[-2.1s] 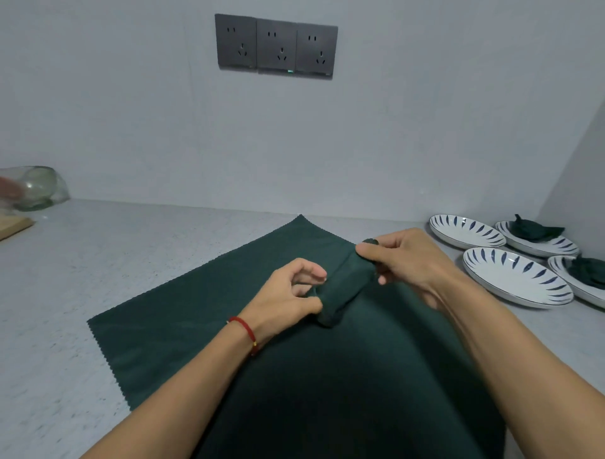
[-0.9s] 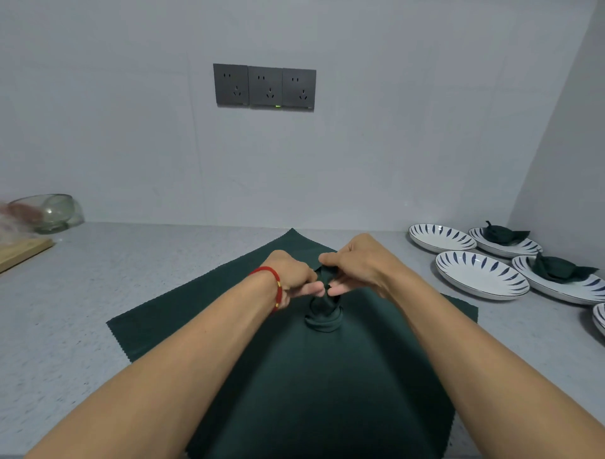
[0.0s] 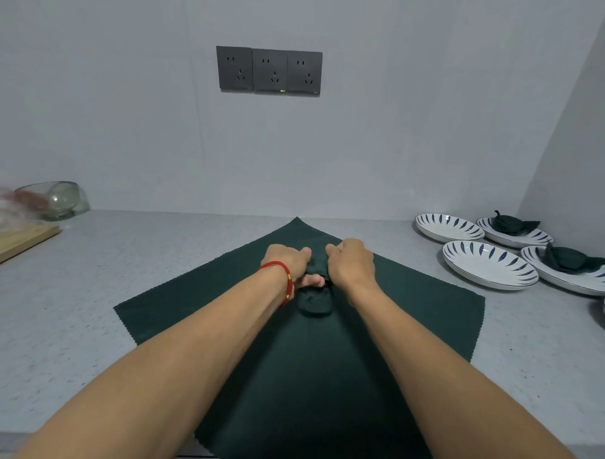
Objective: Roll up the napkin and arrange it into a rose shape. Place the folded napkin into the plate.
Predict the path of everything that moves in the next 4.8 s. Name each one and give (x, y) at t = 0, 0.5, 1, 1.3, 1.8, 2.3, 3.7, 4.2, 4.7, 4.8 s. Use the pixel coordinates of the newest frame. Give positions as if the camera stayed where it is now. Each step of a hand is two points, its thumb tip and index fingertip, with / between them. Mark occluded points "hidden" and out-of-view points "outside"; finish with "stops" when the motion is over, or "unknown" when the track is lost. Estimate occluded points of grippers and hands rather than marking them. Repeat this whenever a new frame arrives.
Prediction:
dark green napkin rolled into a rose: (315, 296) (312, 303) (308, 306) (319, 299) (320, 316) (320, 318) (339, 308) (422, 244) (449, 217) (447, 220)
left hand: (306, 253)/(308, 259) (288, 285)/(286, 303) (291, 283)/(285, 303) (281, 294)/(290, 290) (295, 302)/(293, 321) (302, 306)/(299, 310) (323, 295)/(312, 286) (402, 234)/(406, 231) (440, 209)/(438, 208) (440, 212)/(437, 210)
right hand: (331, 247)/(338, 259) (345, 282)/(348, 292) (321, 281)/(320, 285) (310, 318)/(315, 283) (324, 304)/(323, 321) (325, 306)/(318, 303) (348, 296)/(370, 293) (431, 238)/(449, 241) (457, 211)/(465, 215) (456, 214)/(462, 218)

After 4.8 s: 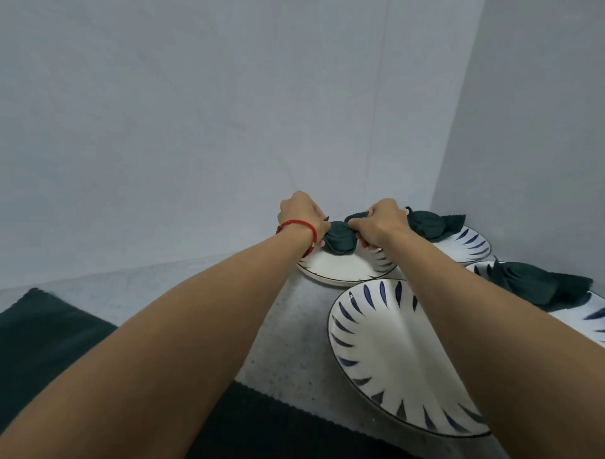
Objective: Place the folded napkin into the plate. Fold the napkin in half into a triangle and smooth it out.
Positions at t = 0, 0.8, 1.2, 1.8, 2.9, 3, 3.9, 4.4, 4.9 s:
dark green napkin with zigzag edges: (236, 426) (236, 426) (236, 426) (236, 426) (150, 403) (156, 397) (184, 387) (177, 376) (177, 368)
left hand: (327, 224)/(323, 222) (297, 220)/(297, 224) (219, 326)/(236, 307) unknown
right hand: (351, 224)/(361, 231) (376, 218)/(379, 231) (282, 318)/(290, 319) unknown

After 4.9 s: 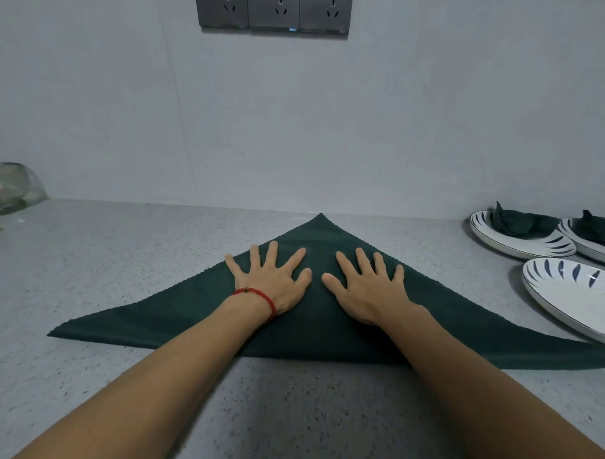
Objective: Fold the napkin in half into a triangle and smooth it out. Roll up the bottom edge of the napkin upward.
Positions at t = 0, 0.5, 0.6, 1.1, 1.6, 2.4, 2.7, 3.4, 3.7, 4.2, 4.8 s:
dark green napkin with zigzag edges: (318, 298) (322, 305) (321, 305) (324, 303) (325, 273) (328, 281) stops
left hand: (307, 268)/(302, 244) (308, 263)/(303, 241) (307, 262)/(303, 239) (308, 260)/(304, 240) (321, 308)/(325, 279) (310, 314)/(302, 279) (306, 317)/(296, 280) (317, 349)/(323, 344) (318, 357)/(320, 356) (322, 338)/(318, 349) (314, 332)/(314, 343)
right hand: (326, 272)/(340, 251) (313, 237)/(316, 226) (311, 239)/(316, 225) (315, 237)/(318, 224) (335, 315)/(334, 287) (374, 318)/(383, 283) (375, 316)/(380, 278) (326, 359)/(335, 351) (331, 354)/(336, 357) (334, 336)/(341, 353) (331, 340)/(338, 347)

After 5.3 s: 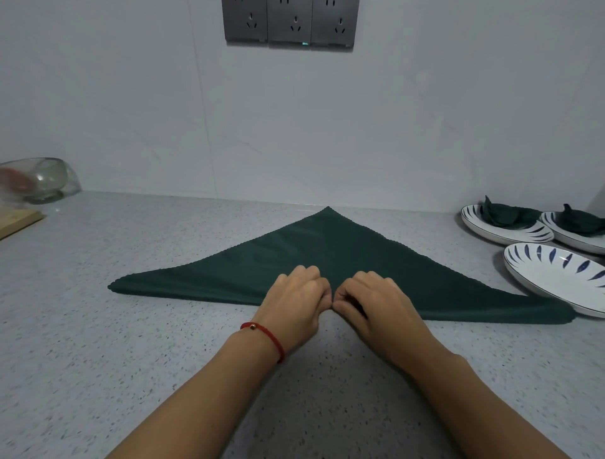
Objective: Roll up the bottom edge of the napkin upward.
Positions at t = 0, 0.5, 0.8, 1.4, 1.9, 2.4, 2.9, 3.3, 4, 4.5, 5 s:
dark green napkin with zigzag edges: (332, 265) (331, 264) (333, 261) (333, 262) (332, 262) (333, 260) (332, 261) (331, 260) (331, 263) (333, 293) (330, 290)
left hand: (330, 291)/(325, 303) (318, 290)/(321, 300) (321, 297)/(321, 299) (323, 284)/(326, 295) (318, 286)/(325, 291) (326, 283)/(328, 292) (316, 288)/(323, 297) (322, 285)/(322, 292) (318, 291)/(318, 299) (310, 325)/(318, 339) (318, 320)/(323, 331)
right hand: (336, 299)/(342, 308) (336, 298)/(345, 305) (334, 299)/(343, 302) (335, 290)/(340, 301) (336, 297)/(339, 303) (334, 293)/(341, 298) (340, 285)/(344, 300) (342, 283)/(341, 298) (337, 291)/(343, 304) (339, 335)/(349, 338) (339, 326)/(346, 332)

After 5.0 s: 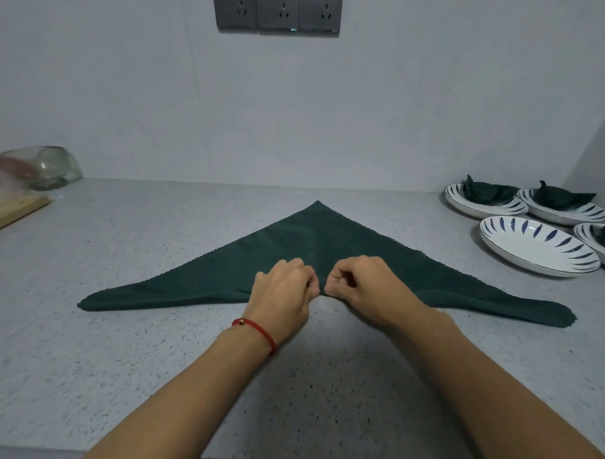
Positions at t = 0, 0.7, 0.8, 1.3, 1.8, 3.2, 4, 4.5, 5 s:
dark green napkin with zigzag edges: (319, 256) (320, 252) (320, 251) (319, 250) stops
left hand: (308, 282)/(313, 291) (306, 278)/(310, 287) (313, 281)/(313, 281) (311, 276)/(311, 280) (309, 270)/(307, 276) (249, 265)/(247, 274) (249, 266)/(244, 269) (248, 254)/(243, 258) (238, 257)/(240, 264)
right hand: (327, 287)/(333, 292) (323, 280)/(332, 286) (324, 279)/(332, 287) (324, 277)/(332, 283) (329, 274)/(333, 282) (385, 273)/(385, 275) (382, 272)/(383, 274) (381, 264)/(384, 271) (384, 267)/(385, 273)

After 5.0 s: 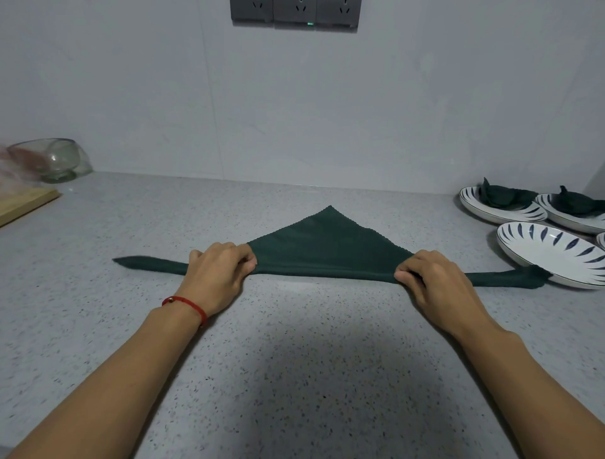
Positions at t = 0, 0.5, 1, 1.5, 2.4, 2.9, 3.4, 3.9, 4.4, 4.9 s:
dark green napkin with zigzag edges: (328, 250) (330, 252) (329, 252) (329, 252) (328, 255) (330, 258) (332, 259) (332, 262) (334, 266) (329, 270)
left hand: (248, 258)/(251, 265) (250, 266)/(250, 269) (253, 268)/(252, 269) (254, 268)/(251, 267) (263, 262)/(254, 266) (265, 265)/(260, 270) (265, 263)/(267, 266) (268, 267)/(272, 265) (273, 273)/(276, 269) (270, 279)/(275, 270)
right hand: (398, 273)/(399, 279) (397, 275)/(397, 280) (397, 276)/(398, 281) (398, 273)/(400, 278) (391, 275)/(392, 274) (391, 275)/(392, 274) (393, 272)/(390, 273) (394, 272)/(390, 275) (388, 275)/(388, 278) (395, 278)/(388, 271)

